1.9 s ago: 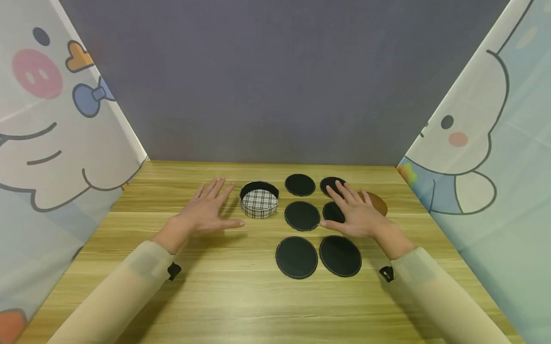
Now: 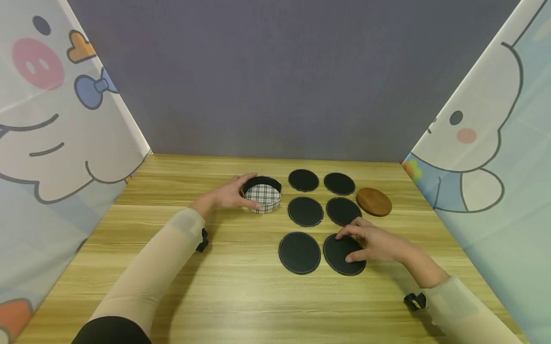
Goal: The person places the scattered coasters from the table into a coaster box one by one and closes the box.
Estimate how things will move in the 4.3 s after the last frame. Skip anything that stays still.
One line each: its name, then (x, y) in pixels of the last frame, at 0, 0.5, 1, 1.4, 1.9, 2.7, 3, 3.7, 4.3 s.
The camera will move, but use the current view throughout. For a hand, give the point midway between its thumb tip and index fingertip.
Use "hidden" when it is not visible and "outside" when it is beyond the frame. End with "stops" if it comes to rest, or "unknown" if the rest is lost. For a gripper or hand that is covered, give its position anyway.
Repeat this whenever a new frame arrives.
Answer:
black round coaster: (344, 254) (345, 254) (344, 252) (343, 243) (331, 225) (311, 208) (304, 202) (291, 193) (277, 190)
right hand: (343, 254) (347, 266) (346, 262) (345, 251) (330, 231) (309, 213) (301, 206) (287, 196) (274, 191)

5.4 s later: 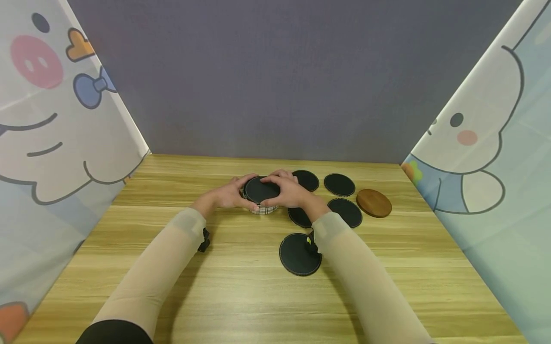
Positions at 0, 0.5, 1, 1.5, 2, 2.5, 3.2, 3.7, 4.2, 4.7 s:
right hand: (258, 192) (258, 193) (260, 192) (286, 205) (301, 249) (302, 262) (296, 264) (295, 273) (295, 271) (296, 255)

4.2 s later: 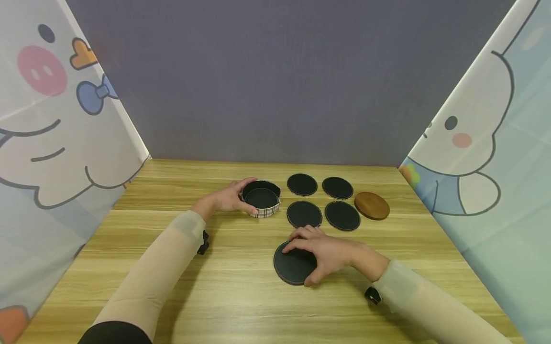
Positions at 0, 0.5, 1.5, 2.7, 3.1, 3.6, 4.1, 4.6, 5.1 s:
black round coaster: (295, 262) (296, 248) (296, 219) (284, 196) (278, 193) (272, 193) (264, 192) stops
right hand: (294, 273) (294, 257) (292, 224) (280, 198) (273, 195) (266, 195) (260, 194) stops

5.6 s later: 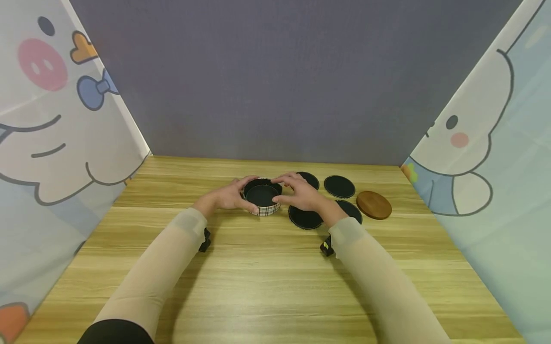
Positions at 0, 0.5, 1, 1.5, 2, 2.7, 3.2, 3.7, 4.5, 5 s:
black round coaster: (306, 216) (306, 216) (307, 214) (306, 221) (304, 228) (304, 230) (303, 230) (303, 231) (303, 216) (298, 207)
right hand: (272, 192) (301, 203) (309, 215) (307, 223) (306, 229) (302, 232) (301, 238) (301, 237) (300, 221) (294, 211)

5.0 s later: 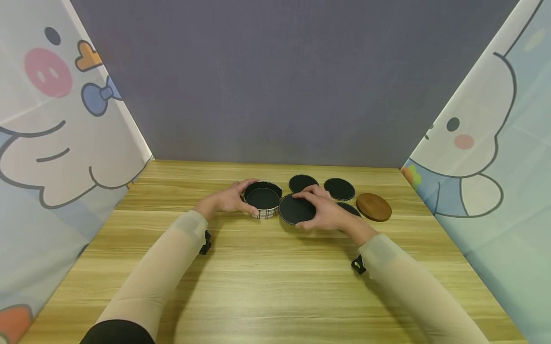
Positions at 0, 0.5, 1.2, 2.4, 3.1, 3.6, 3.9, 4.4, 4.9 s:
black round coaster: (297, 209) (288, 199) (275, 194) (263, 193) (263, 194) stops
right hand: (294, 213) (285, 202) (271, 196) (259, 196) (260, 197) (261, 196) (276, 194) (328, 201) (347, 215)

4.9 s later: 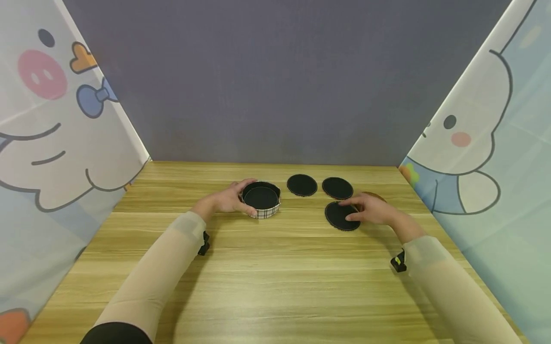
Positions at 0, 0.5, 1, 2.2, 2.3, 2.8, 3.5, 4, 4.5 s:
black round coaster: (343, 216) (340, 218) (337, 220) (332, 223) (332, 223) (329, 222) (311, 206) (299, 197) (283, 193)
right hand: (345, 214) (342, 219) (337, 222) (331, 228) (331, 228) (328, 226) (310, 209) (296, 199) (279, 195)

